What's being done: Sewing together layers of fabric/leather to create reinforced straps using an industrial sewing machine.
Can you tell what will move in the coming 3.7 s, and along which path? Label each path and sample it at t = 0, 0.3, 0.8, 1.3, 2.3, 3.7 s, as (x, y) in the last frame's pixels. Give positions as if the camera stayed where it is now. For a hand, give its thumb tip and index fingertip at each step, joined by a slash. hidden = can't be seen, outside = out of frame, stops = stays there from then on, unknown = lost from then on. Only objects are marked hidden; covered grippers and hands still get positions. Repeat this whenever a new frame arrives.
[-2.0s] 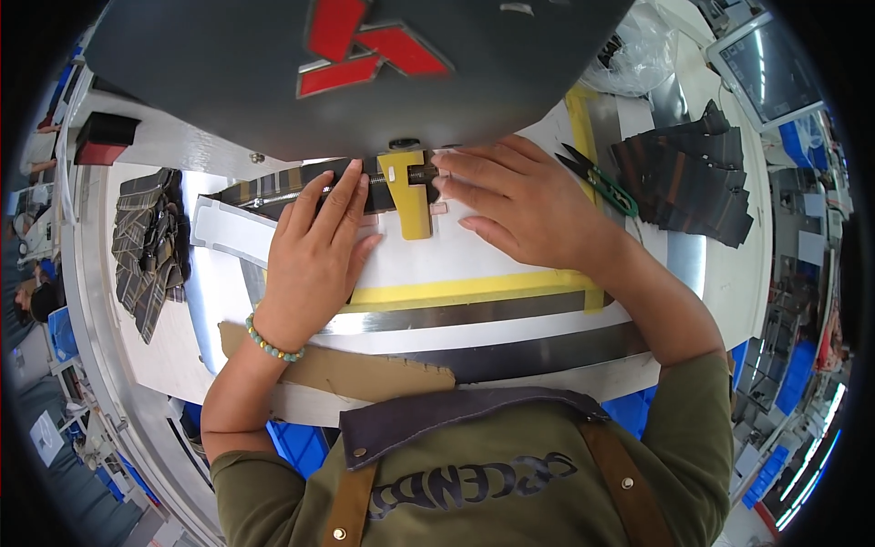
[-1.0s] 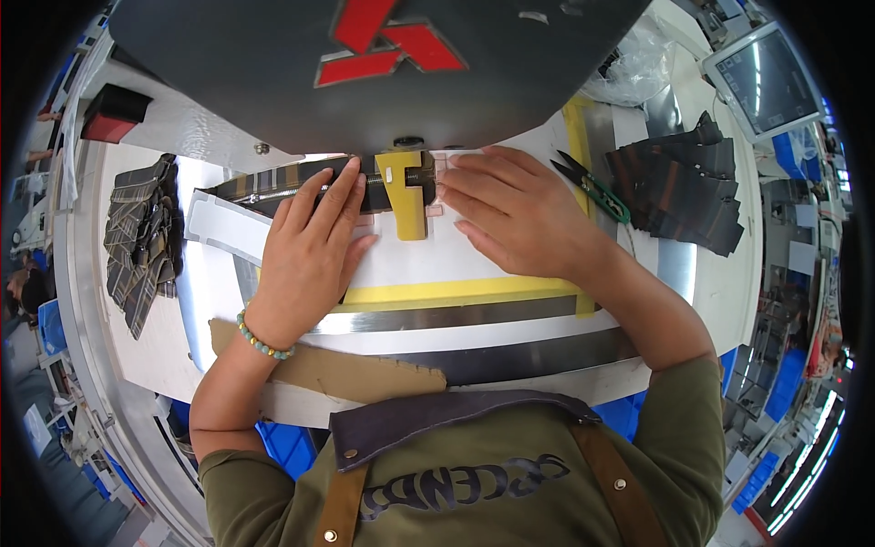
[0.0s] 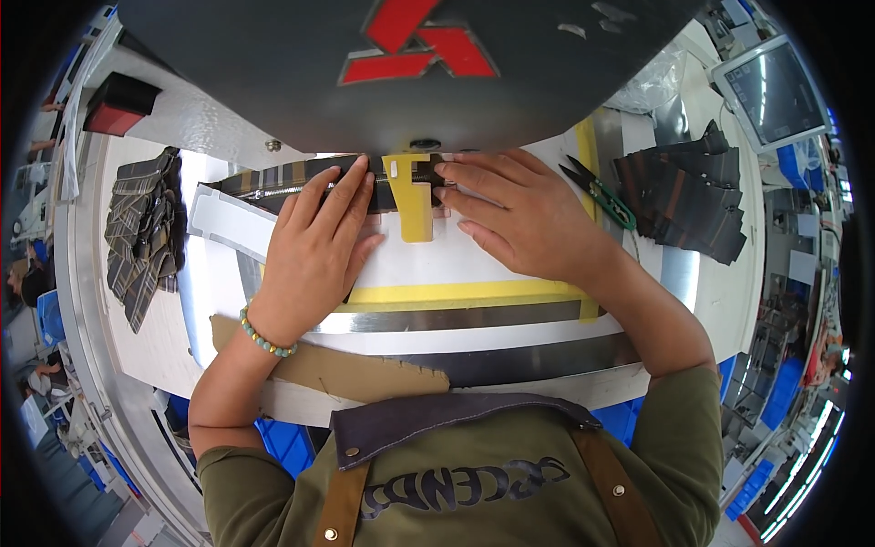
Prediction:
plaid fabric strap with tan backing: (297, 181) (299, 181) (302, 183) (306, 185) (321, 190) (316, 183)
small dark fabric loop: hidden hidden hidden hidden (409, 329) (420, 191)
right hand: (467, 233)/(448, 198) (471, 230)/(453, 197) (562, 128)/(556, 111) (619, 85)/(617, 81) (462, 322)/(444, 310) (460, 235)/(450, 200)

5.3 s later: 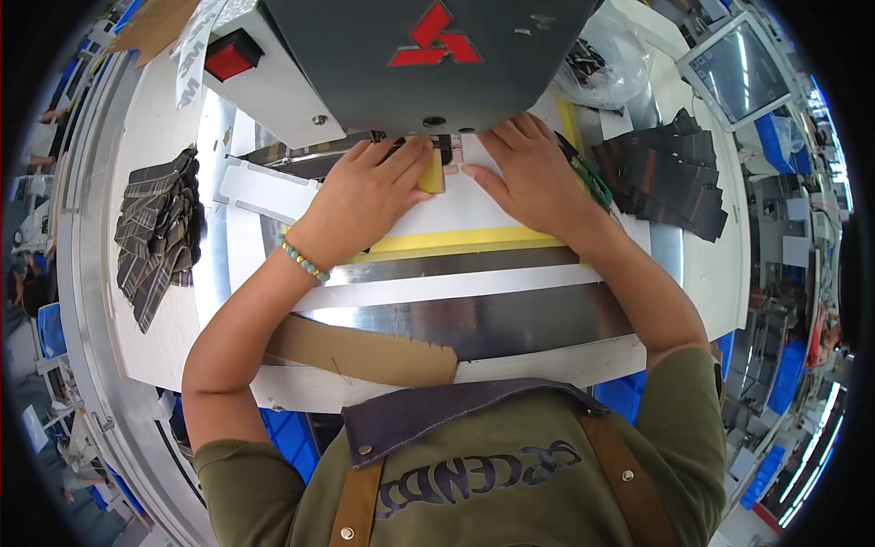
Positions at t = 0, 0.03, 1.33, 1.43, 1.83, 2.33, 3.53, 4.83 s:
plaid fabric strap with tan backing: (328, 157) (327, 156) (341, 168) (339, 172) (341, 174) (341, 174) (364, 192) (374, 195)
grey fabric piece with white backing strip: (280, 198) (280, 198) (280, 198) (280, 198) (308, 244) (331, 223) (486, 201) (492, 214)
clear plastic bag of small dark pieces: (596, 62) (596, 62) (596, 62) (596, 62) (592, 89) (606, 106) stops
left hand: (418, 200)/(424, 149) (418, 200)/(424, 149) (413, 220)/(421, 168) (412, 224)/(420, 170) (305, 249)/(317, 214) (337, 225)/(331, 211) (426, 224)/(444, 174) (405, 207)/(417, 164)
right hand: (470, 172)/(477, 121) (470, 172)/(478, 121) (488, 172)/(491, 138) (516, 128)/(517, 111) (598, 155)/(586, 130) (468, 298)/(437, 258) (467, 142)/(475, 144) (499, 185)/(458, 182)

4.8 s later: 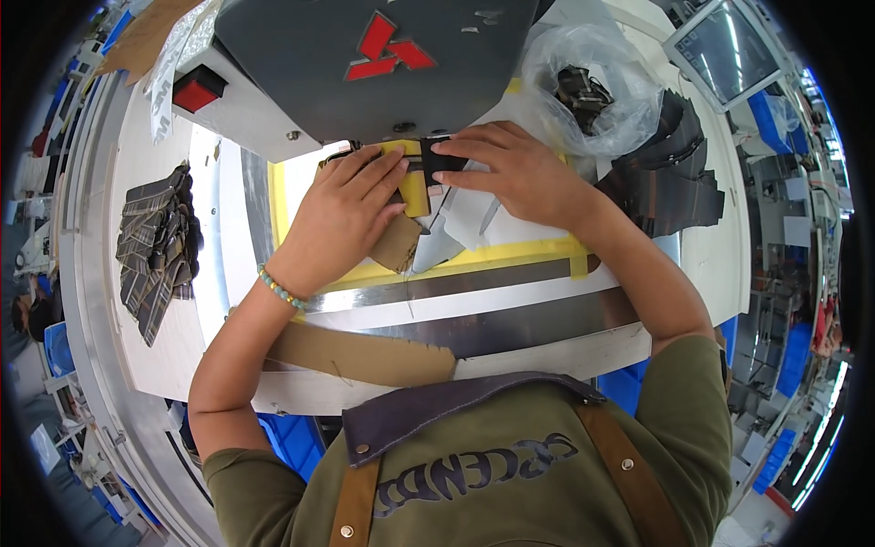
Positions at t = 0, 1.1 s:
plaid fabric strap with tan backing: (362, 198) (366, 175)
grey fabric piece with white backing strip: (472, 212) (464, 171)
left hand: (393, 209)/(402, 165) (379, 153)/(367, 140)
right hand: (486, 181)/(445, 181) (475, 139)/(449, 134)

